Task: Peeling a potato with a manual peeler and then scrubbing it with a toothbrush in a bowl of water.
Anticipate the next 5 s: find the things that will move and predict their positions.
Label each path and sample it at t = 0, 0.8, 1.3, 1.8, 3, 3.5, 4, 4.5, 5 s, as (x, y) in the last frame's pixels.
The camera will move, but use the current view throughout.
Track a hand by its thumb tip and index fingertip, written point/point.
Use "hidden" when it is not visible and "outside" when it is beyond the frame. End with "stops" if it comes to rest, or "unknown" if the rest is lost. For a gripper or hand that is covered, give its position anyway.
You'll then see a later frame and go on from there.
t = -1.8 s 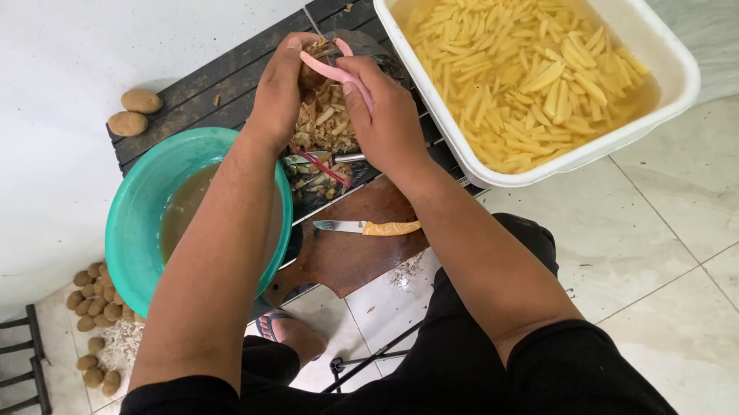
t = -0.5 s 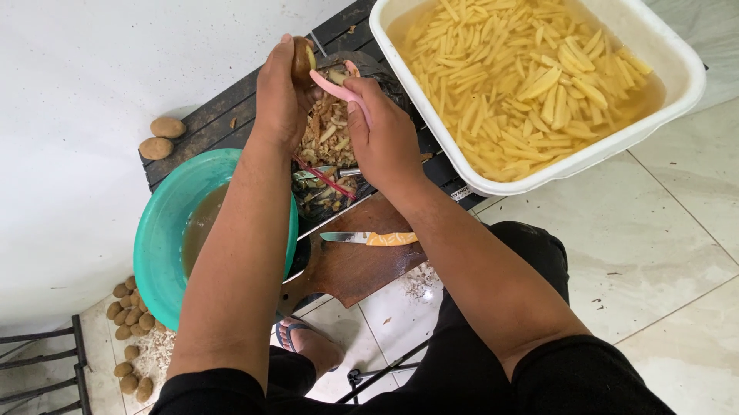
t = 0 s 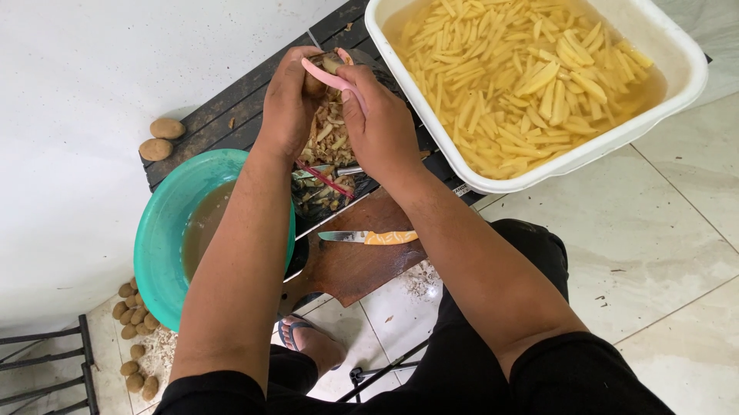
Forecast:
potato: (314, 76) (297, 56) (301, 77) (310, 86) (303, 68) (310, 91) (305, 91) (292, 78) (294, 86)
pink peeler: (342, 83) (324, 113) (334, 94) (334, 92) (329, 115) (332, 98) (329, 104) (320, 125) (336, 107)
left hand: (300, 57)/(325, 61) (272, 43)/(303, 51) (283, 62)/(311, 56) (288, 62)/(321, 65) (273, 60)/(303, 51) (290, 74)/(317, 71) (280, 63)/(311, 74) (261, 67)/(294, 59) (274, 69)/(280, 89)
right hand: (346, 93)/(338, 72) (329, 121)/(321, 106) (340, 105)/(332, 88) (339, 100)/(332, 84) (335, 120)/(330, 112) (338, 107)/(333, 90) (335, 111)/(329, 96) (328, 133)/(320, 120) (350, 121)/(335, 119)

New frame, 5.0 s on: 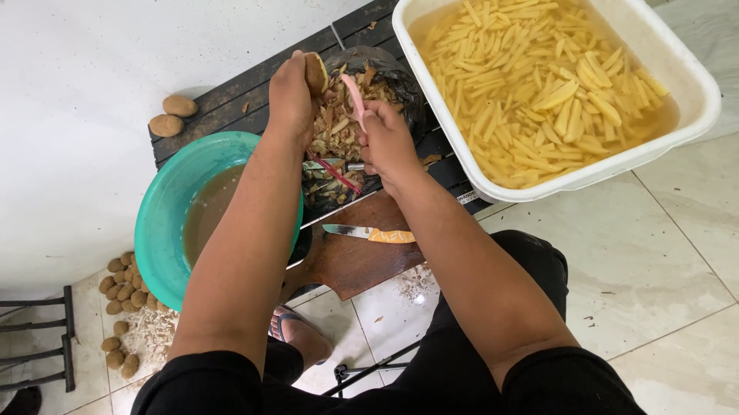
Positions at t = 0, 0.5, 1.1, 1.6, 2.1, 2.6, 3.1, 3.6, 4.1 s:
potato: (315, 74) (326, 89) (317, 85) (313, 80) (314, 74) (310, 84) (325, 91) (311, 79) (309, 90)
pink peeler: (356, 99) (354, 92) (338, 107) (336, 113) (339, 115) (345, 104) (348, 96) (331, 116) (344, 102)
left hand: (298, 55)/(302, 76) (308, 62)/(333, 76) (298, 57)/(324, 73) (296, 69)/(318, 64) (291, 61)/(308, 60) (289, 58)/(320, 66) (311, 62)/(334, 72) (286, 65)/(303, 56) (297, 82)/(305, 72)
right hand: (368, 114)/(353, 111) (359, 99)/(351, 82) (347, 115)/(340, 99) (344, 124)/(339, 107) (350, 124)/(343, 116) (352, 110)/(346, 94) (353, 105)/(348, 88) (339, 126)/(333, 109) (355, 109)/(346, 96)

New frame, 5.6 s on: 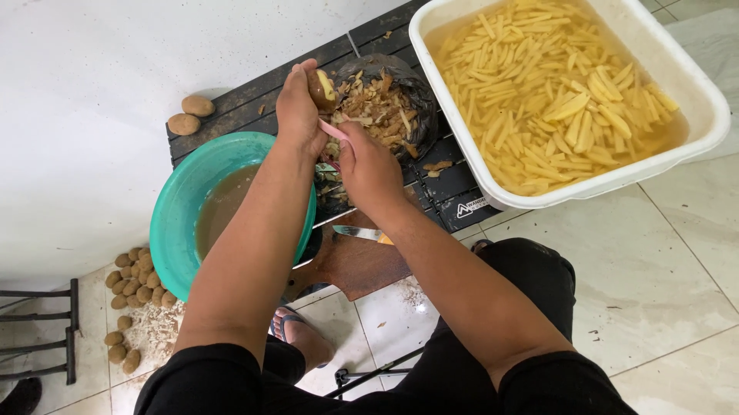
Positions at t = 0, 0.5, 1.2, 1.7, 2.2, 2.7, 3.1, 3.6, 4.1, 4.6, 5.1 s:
potato: (322, 89) (331, 90) (338, 101) (338, 100) (338, 89) (335, 90) (338, 91) (333, 90) (327, 97) (345, 84) (333, 84)
pink peeler: (338, 134) (353, 121) (370, 111) (367, 106) (360, 111) (355, 116) (356, 115) (351, 120) (343, 134) (364, 113) (346, 134)
left hand: (296, 72)/(316, 63) (303, 63)/(332, 76) (338, 78)/(346, 89) (320, 79)/(348, 84) (322, 70)/(347, 82) (316, 69)/(351, 84) (326, 71)/(341, 76) (317, 68)/(333, 72) (306, 70)/(318, 69) (334, 65)/(357, 74) (311, 61)/(337, 62)
right hand: (345, 142)/(339, 130) (359, 131)/(354, 113) (375, 117)/(368, 97) (375, 111)/(368, 90) (368, 120)/(361, 104) (362, 128)/(357, 109) (362, 127)/(358, 109) (359, 131)/(354, 115) (351, 146)/(347, 128) (370, 124)/(365, 105) (352, 148)/(348, 130)

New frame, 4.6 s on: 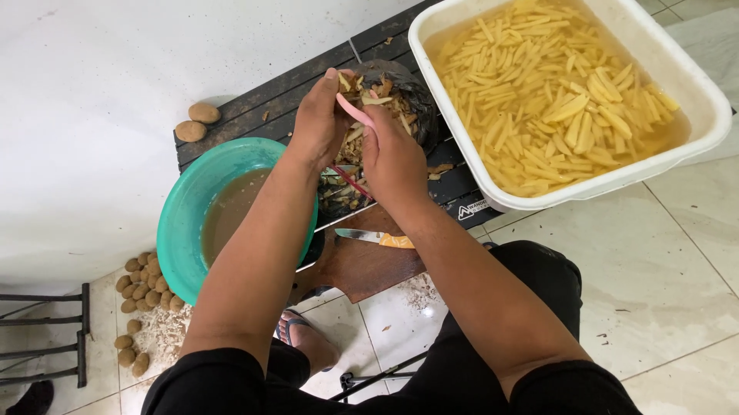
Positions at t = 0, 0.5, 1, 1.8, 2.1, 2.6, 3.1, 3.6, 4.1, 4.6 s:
potato: (343, 89) (331, 88) (336, 85) (337, 88) (329, 86) (321, 86) (329, 84) (328, 82) (317, 83) (324, 102)
pink peeler: (361, 116) (345, 138) (364, 109) (360, 110) (348, 122) (350, 119) (347, 122) (350, 114) (347, 126) (351, 113)
left hand: (332, 71)/(355, 78) (310, 67)/(336, 67) (326, 77)/(344, 66) (319, 74)/(346, 66) (309, 70)/(331, 62) (301, 67)/(323, 72) (305, 64)/(324, 60) (308, 72)/(331, 59) (297, 68)/(315, 66) (298, 72)/(327, 90)
right hand: (367, 128)/(363, 109) (351, 151)/(347, 134) (369, 121)/(367, 99) (368, 121)/(362, 101) (356, 135)/(350, 115) (359, 129)/(354, 110) (355, 133)/(351, 113) (358, 128)/(355, 104) (356, 139)/(350, 119) (356, 126)/(354, 101)

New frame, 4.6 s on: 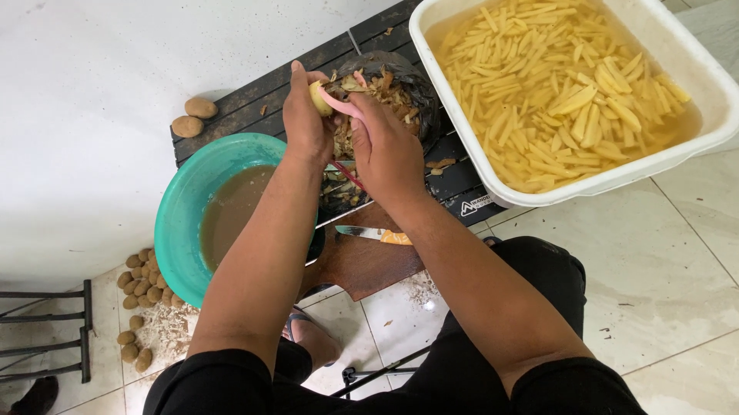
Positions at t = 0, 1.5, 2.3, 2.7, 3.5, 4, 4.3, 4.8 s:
potato: (322, 97) (324, 101) (317, 96) (315, 93) (348, 104) stops
pink peeler: (350, 108) (342, 119) (360, 98) (380, 88) (388, 78) stops
left hand: (295, 65)/(325, 84) (302, 80)/(319, 90) (282, 67)/(316, 77) (290, 57)/(321, 72) (348, 71)/(354, 83) (353, 73)/(364, 86) stops
right hand: (355, 121)/(353, 96) (348, 134)/(346, 110) (366, 114)/(366, 85) (382, 102)/(381, 76) (365, 101)/(388, 66) (365, 102)/(377, 68) (370, 99)/(383, 68) (365, 105)/(379, 71)

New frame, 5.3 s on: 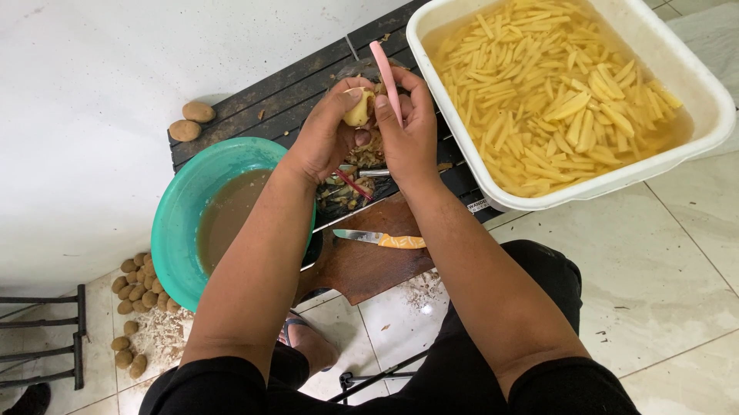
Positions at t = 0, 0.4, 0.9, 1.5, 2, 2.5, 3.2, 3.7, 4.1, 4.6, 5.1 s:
potato: (358, 107) (328, 87) (323, 76) (317, 81) (316, 83) (311, 76) (312, 84) (294, 79) (309, 91) (309, 85) (307, 92)
pink peeler: (388, 81) (366, 98) (343, 113) (337, 122) (330, 129) (351, 121) (338, 118) (332, 132) (339, 120) (364, 109) (353, 111)
left hand: (361, 93)/(370, 92) (312, 63)/(344, 67) (298, 60)/(337, 60) (288, 60)/(320, 76) (282, 66)/(320, 70) (295, 64)/(301, 58) (300, 59)/(318, 80) (275, 59)/(297, 67) (298, 69)/(318, 84) (310, 72)/(305, 72) (321, 108)/(318, 85)
right hand: (380, 98)/(386, 72) (369, 112)/(368, 82) (354, 127)/(348, 99) (346, 136)/(342, 112) (339, 144)/(333, 122) (355, 129)/(351, 110) (347, 129)/(340, 105) (341, 142)/(335, 122) (347, 131)/(342, 107) (367, 117)/(364, 99) (358, 120)/(353, 98)

